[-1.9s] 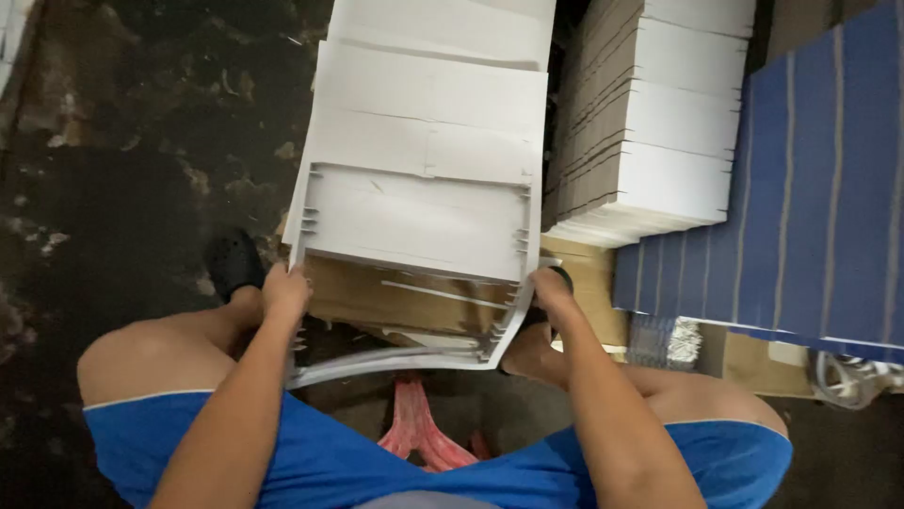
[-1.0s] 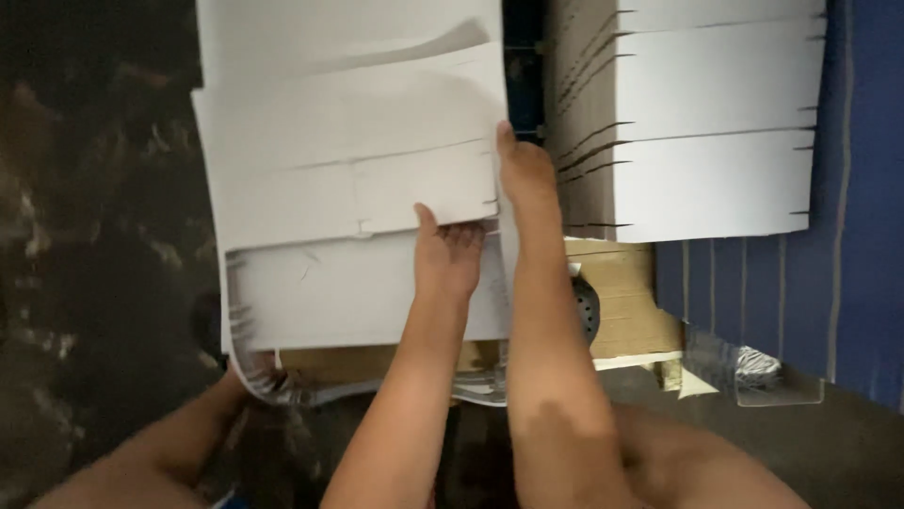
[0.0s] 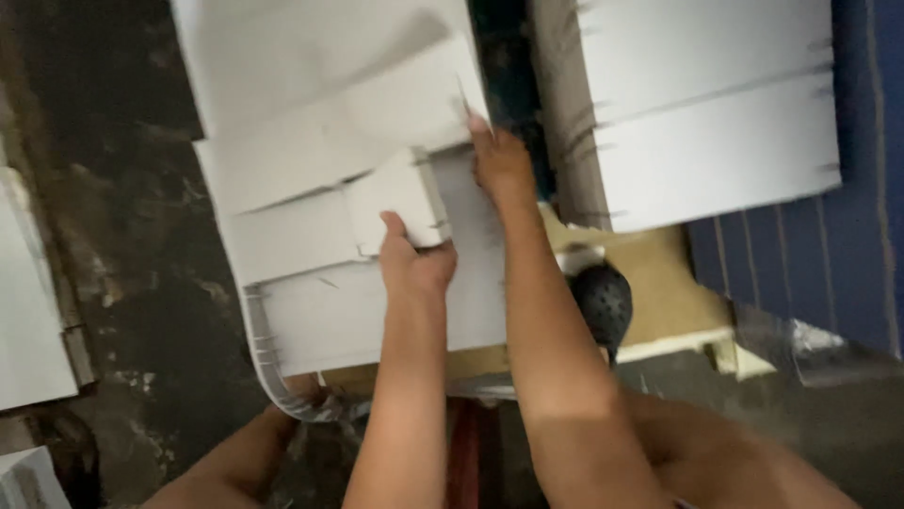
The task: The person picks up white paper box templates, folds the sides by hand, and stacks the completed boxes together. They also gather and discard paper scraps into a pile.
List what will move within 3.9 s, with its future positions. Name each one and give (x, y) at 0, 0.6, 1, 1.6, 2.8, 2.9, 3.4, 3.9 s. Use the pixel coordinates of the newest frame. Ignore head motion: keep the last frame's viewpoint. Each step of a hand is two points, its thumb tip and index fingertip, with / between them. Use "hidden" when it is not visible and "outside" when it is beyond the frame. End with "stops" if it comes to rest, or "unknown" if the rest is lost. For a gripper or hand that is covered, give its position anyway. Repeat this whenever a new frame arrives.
bundle of white slotted box templates: (395, 202) (392, 205) (332, 200) (428, 233) (313, 307) (313, 296) (241, 343) (230, 306)
left hand: (382, 216)/(403, 205) (310, 194)/(276, 161) (323, 188)/(302, 156) (298, 193)/(278, 160) (320, 307)/(302, 278) (317, 307)/(300, 277) (275, 316)/(288, 265) (274, 295)/(283, 253)
right hand: (474, 116)/(484, 139) (400, 153)/(459, 137) (331, 173)/(376, 151) (461, 157)/(528, 126) (361, 291)/(361, 270) (364, 282)/(361, 264) (285, 272)/(305, 242) (307, 243)/(308, 246)

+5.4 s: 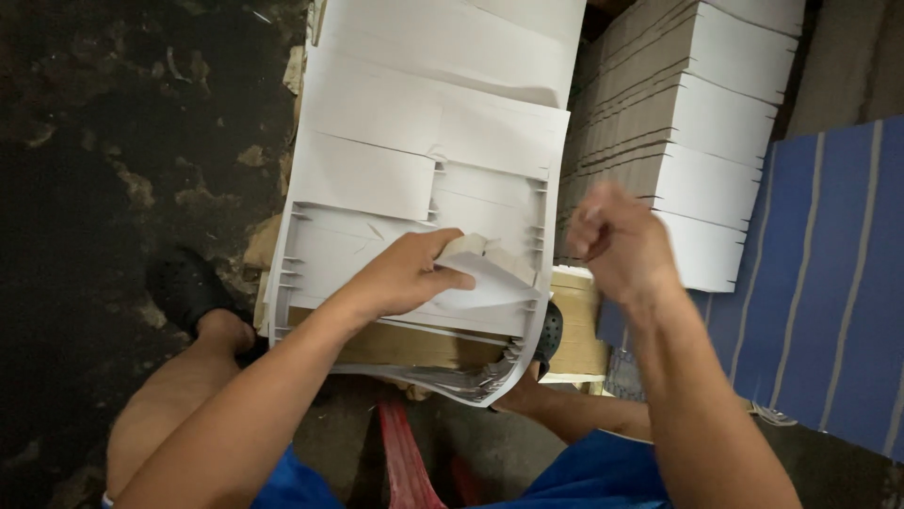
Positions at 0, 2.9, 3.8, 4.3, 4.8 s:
bundle of white slotted box templates: (487, 271) (422, 303) (403, 418) (841, 465) (607, 314)
left hand: (472, 282)/(468, 243) (406, 343)/(402, 302) (353, 388)/(350, 347) (772, 395)/(882, 280) (487, 282)/(439, 212)
right hand: (600, 193)/(599, 214) (677, 393)/(666, 386) outside/(528, 460) outside (608, 334)/(604, 329)

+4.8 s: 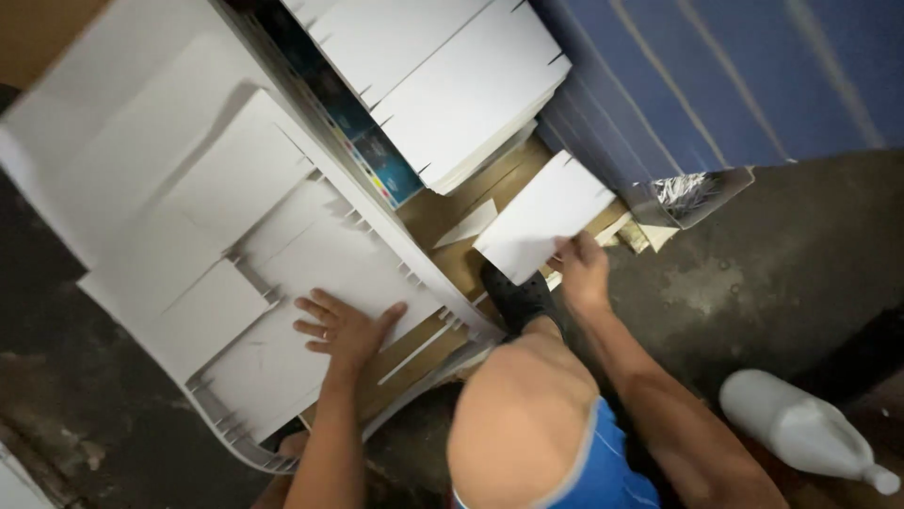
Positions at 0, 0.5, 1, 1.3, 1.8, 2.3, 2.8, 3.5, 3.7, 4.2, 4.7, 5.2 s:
bundle of white slotted box templates: (544, 216) (517, 196) (510, 195) (508, 192) (510, 193) (508, 194) (509, 193) (503, 192) (504, 209) stops
bundle of white slotted box templates: (209, 320) (209, 320) (209, 320) (209, 320) (209, 320) (209, 320) (209, 320) (209, 320) (209, 320) (209, 320) (209, 320) (244, 320)
left hand: (401, 306)/(310, 294) (403, 315)/(313, 308) (403, 312)/(312, 305) (402, 312)/(314, 305) (404, 312)/(314, 305) (405, 313)/(315, 306) (403, 311)/(312, 308) (400, 311)/(310, 306) (405, 308)/(316, 303) (389, 306)/(332, 286) (161, 343)/(160, 349) (201, 349)/(204, 357)
right hand: (561, 236)/(556, 230) (530, 209)/(527, 206) (522, 208)/(520, 206) (521, 206)/(517, 205) (519, 208)/(516, 206) (519, 207)/(516, 207) (518, 204)/(516, 205) (519, 205)/(515, 205) (521, 245)/(520, 233) (560, 232)/(563, 217) (251, 360)/(264, 328) (266, 293)/(288, 283)

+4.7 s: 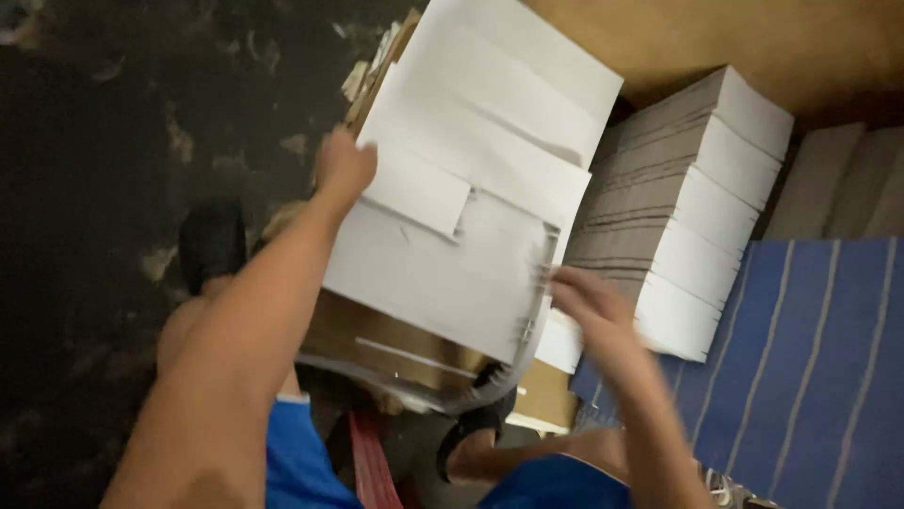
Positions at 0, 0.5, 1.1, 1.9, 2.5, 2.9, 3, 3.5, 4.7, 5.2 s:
bundle of white slotted box templates: (410, 191) (409, 201) (396, 182) (418, 189) (432, 204) (500, 226) (507, 221) (466, 223) (519, 238) (517, 240)
large white die-cut sheets with cut-out frame: (438, 247) (438, 247) (438, 247) (438, 247) (447, 261) (422, 264) (467, 242) stops
small bunch of white paper scraps: hidden hidden hidden hidden hidden hidden hidden hidden (603, 214) (612, 233)
left hand: (377, 144)/(353, 137) (364, 173)/(343, 174) (339, 141)/(335, 159) (354, 141)/(353, 165) (354, 149)/(361, 179) (363, 162)/(326, 156) (394, 168)/(351, 138) (447, 231)/(452, 210) (518, 234)/(511, 217) (511, 237)/(506, 215)
right hand: (560, 291)/(553, 275) (449, 213)/(451, 220) (439, 175)/(453, 181) (462, 171)/(475, 193) (491, 195)/(479, 206) (555, 199)/(548, 211) (562, 194)/(560, 204) (470, 245)/(490, 207) (597, 218)/(591, 201) (637, 207)/(625, 208)

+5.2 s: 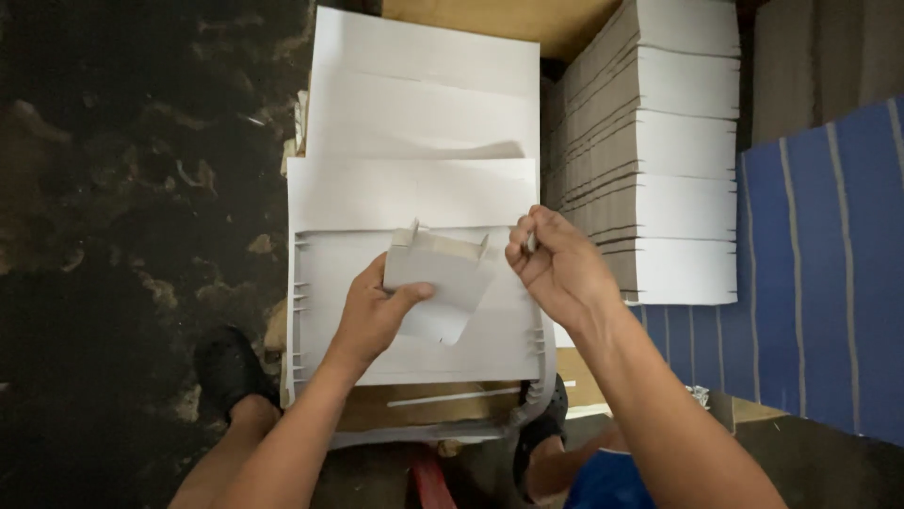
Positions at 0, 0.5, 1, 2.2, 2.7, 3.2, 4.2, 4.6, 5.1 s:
bundle of white slotted box templates: (441, 283) (447, 290) (463, 284) hidden hidden (355, 417) outside outside (438, 486)
small bunch of white paper scraps: (530, 243) (518, 253) (505, 264) hidden (662, 440) hidden hidden hidden hidden
left hand: (430, 285)/(424, 260) (438, 292)/(426, 268) (443, 300)/(437, 277) unknown
right hand: (545, 209)/(533, 215) (481, 252)/(496, 261) (507, 232)/(502, 263) (678, 168)/(634, 151) (681, 442)/(671, 428) (646, 425)/(640, 424) (410, 405)/(409, 380) (443, 370)/(437, 374) (515, 336)/(509, 344)

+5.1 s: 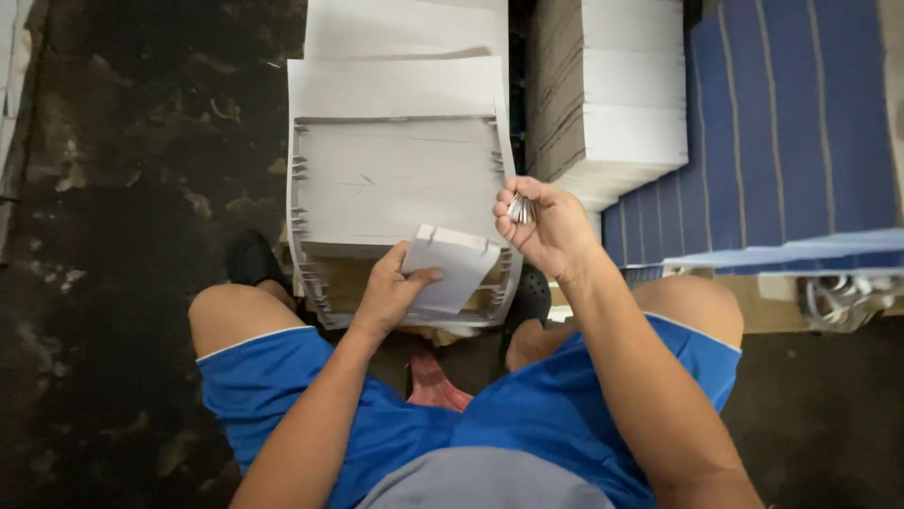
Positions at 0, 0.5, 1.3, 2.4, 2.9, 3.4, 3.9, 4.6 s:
bundle of white slotted box templates: (449, 269) (428, 249) (450, 227) (582, 236) (574, 229) (577, 233) (577, 233) hidden
small bunch of white paper scraps: (520, 209) (666, 230) hidden hidden hidden hidden hidden hidden
left hand: (440, 276)/(431, 256) (389, 245)/(386, 231) (413, 221)/(398, 191) (417, 226)/(364, 188) (417, 229)/(362, 191) (433, 229)/(379, 194) (434, 212)/(391, 185) (437, 109)/(456, 119)
right hand: (521, 180)/(516, 185) (682, 196)/(672, 211) (638, 335)/(646, 315) (556, 262)/(554, 259) (550, 258)/(559, 264) (562, 258)/(557, 255) (514, 137)/(512, 119) (495, 47)/(488, 88)

